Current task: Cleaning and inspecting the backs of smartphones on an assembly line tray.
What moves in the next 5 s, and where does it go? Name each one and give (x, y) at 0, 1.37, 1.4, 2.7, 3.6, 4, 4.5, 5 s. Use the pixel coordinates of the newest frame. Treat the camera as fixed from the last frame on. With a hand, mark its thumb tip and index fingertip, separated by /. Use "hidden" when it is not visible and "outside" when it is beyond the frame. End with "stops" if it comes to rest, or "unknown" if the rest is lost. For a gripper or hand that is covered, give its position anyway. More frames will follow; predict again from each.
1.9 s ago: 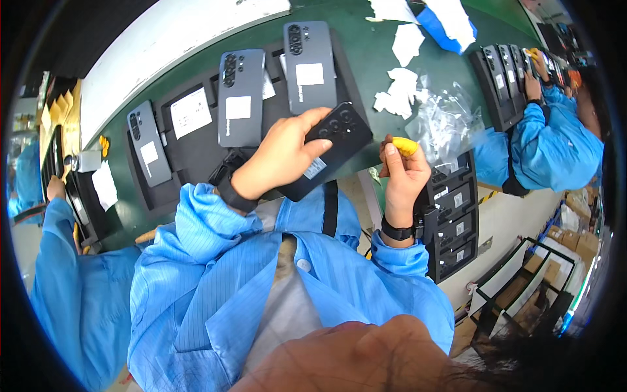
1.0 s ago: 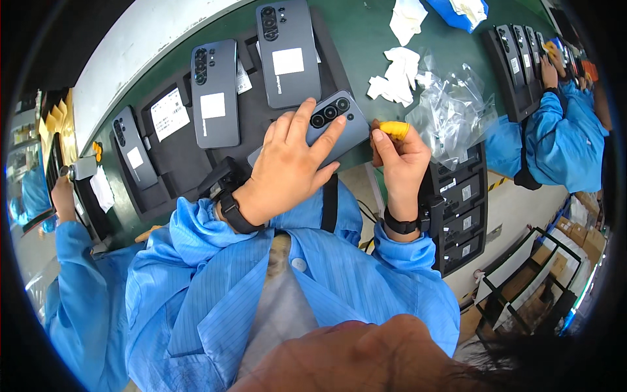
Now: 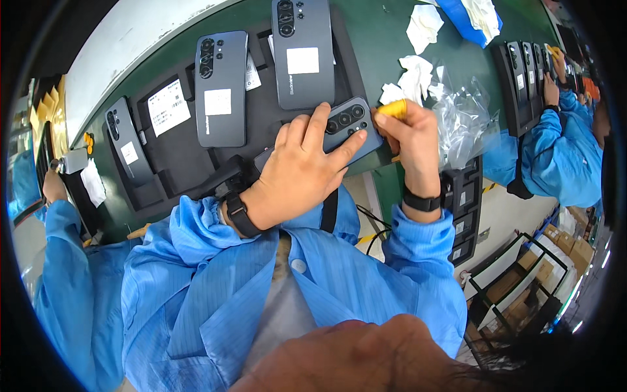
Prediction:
blue-gray smartphone: (323, 142) (323, 142) (323, 142) (333, 137) (175, 104) (166, 117) (158, 116) (158, 116)
small brown cloth: (385, 129) (384, 133) (383, 131) (375, 159) (337, 135) (307, 126) (293, 133) (290, 133)
left hand: (337, 169)/(366, 135) (339, 167)/(366, 134) (339, 167)/(366, 134) (345, 164)/(367, 129) (184, 94)/(149, 71) (183, 109)/(153, 85) (144, 135)/(113, 121) (119, 150)/(112, 134)
right hand: (377, 116)/(379, 118) (385, 125)/(384, 125) (383, 122)/(383, 123) (376, 146)/(376, 150) (325, 114)/(329, 114) (295, 104)/(301, 106) (285, 115)/(291, 118) (282, 117)/(286, 118)

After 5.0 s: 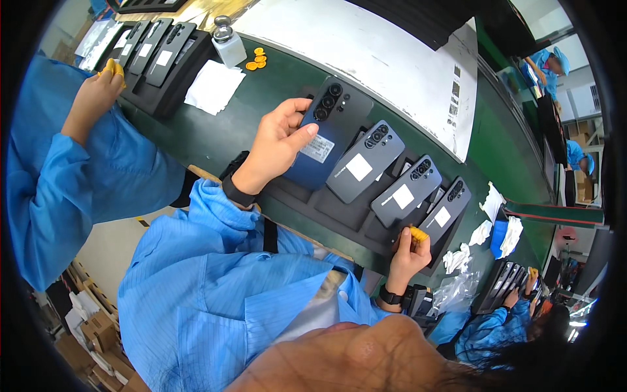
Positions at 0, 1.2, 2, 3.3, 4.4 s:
blue-gray smartphone: (325, 134) (363, 212) (362, 211) (345, 178) (309, 138)
left hand: (315, 128)/(316, 106) (352, 202)/(365, 182) (355, 198)/(366, 180) (336, 159)/(343, 144) (296, 124)/(302, 106)

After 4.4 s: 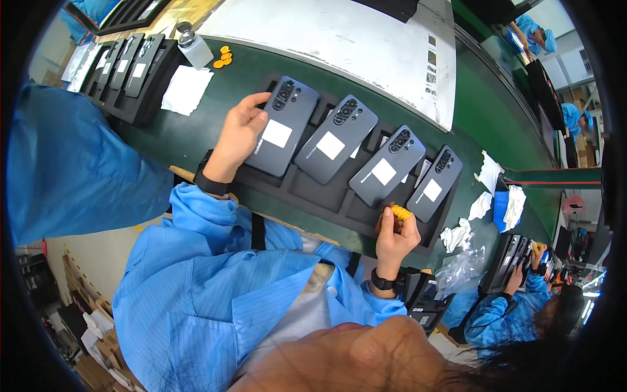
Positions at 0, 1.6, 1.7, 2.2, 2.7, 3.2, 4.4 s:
blue-gray smartphone: (280, 125) (286, 110) (287, 109) (286, 109) (282, 112) (281, 117) (282, 120)
small brown cloth: (385, 218) (392, 218) (393, 219) (387, 211) (452, 214) (455, 194) (469, 185)
crumpled white wipe: (458, 235) (458, 235) (458, 235) (458, 235) (458, 235) (458, 235) (467, 245)
left hand: (266, 113)/(271, 96) (274, 106)/(280, 95) (274, 105)/(279, 95) (272, 106)/(278, 101) (266, 110)/(272, 106) (265, 114)/(272, 109) (267, 119)/(274, 113)
right hand: (388, 208)/(390, 209) (395, 201)/(393, 203) (395, 201)/(393, 203) (388, 195)/(389, 195) (454, 200)/(453, 198) (455, 191)/(459, 188) (472, 240)/(474, 239)

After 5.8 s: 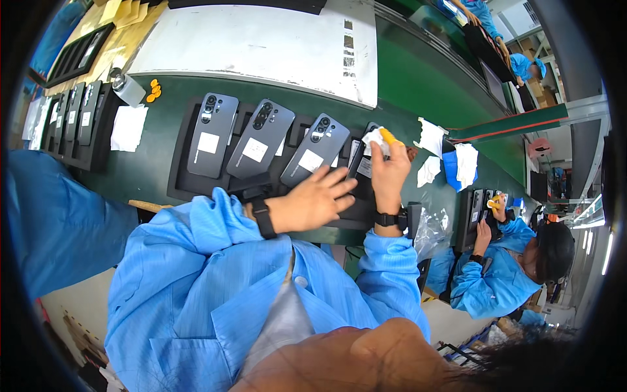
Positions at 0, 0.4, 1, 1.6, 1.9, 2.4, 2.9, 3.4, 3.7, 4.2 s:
crumpled white wipe: (374, 141) (373, 156) (371, 136) (371, 132) (370, 161) (371, 132) (374, 128) (380, 134) (379, 134) (381, 146)
left hand: (332, 218)/(351, 199) (340, 229)/(352, 207) (340, 233)/(352, 211) (340, 232)/(351, 212) stops
right hand: (374, 143)/(382, 136) (374, 156)/(379, 150) (373, 140)/(379, 140) (373, 137)/(381, 137) (372, 165)/(377, 161) (373, 135)/(381, 137) (377, 131)/(384, 131) (385, 134)/(391, 134) (381, 136)/(388, 135) (387, 145)/(392, 145)

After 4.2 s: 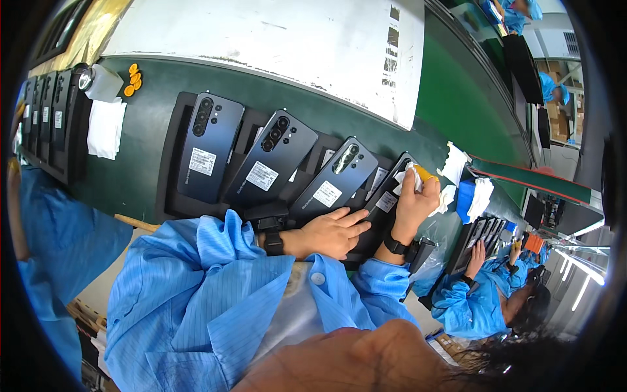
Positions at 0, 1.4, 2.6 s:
crumpled white wipe: (407, 178) (400, 185) (392, 192)
right hand: (411, 171)/(416, 172) (402, 179)/(408, 181) (392, 185)/(398, 186)

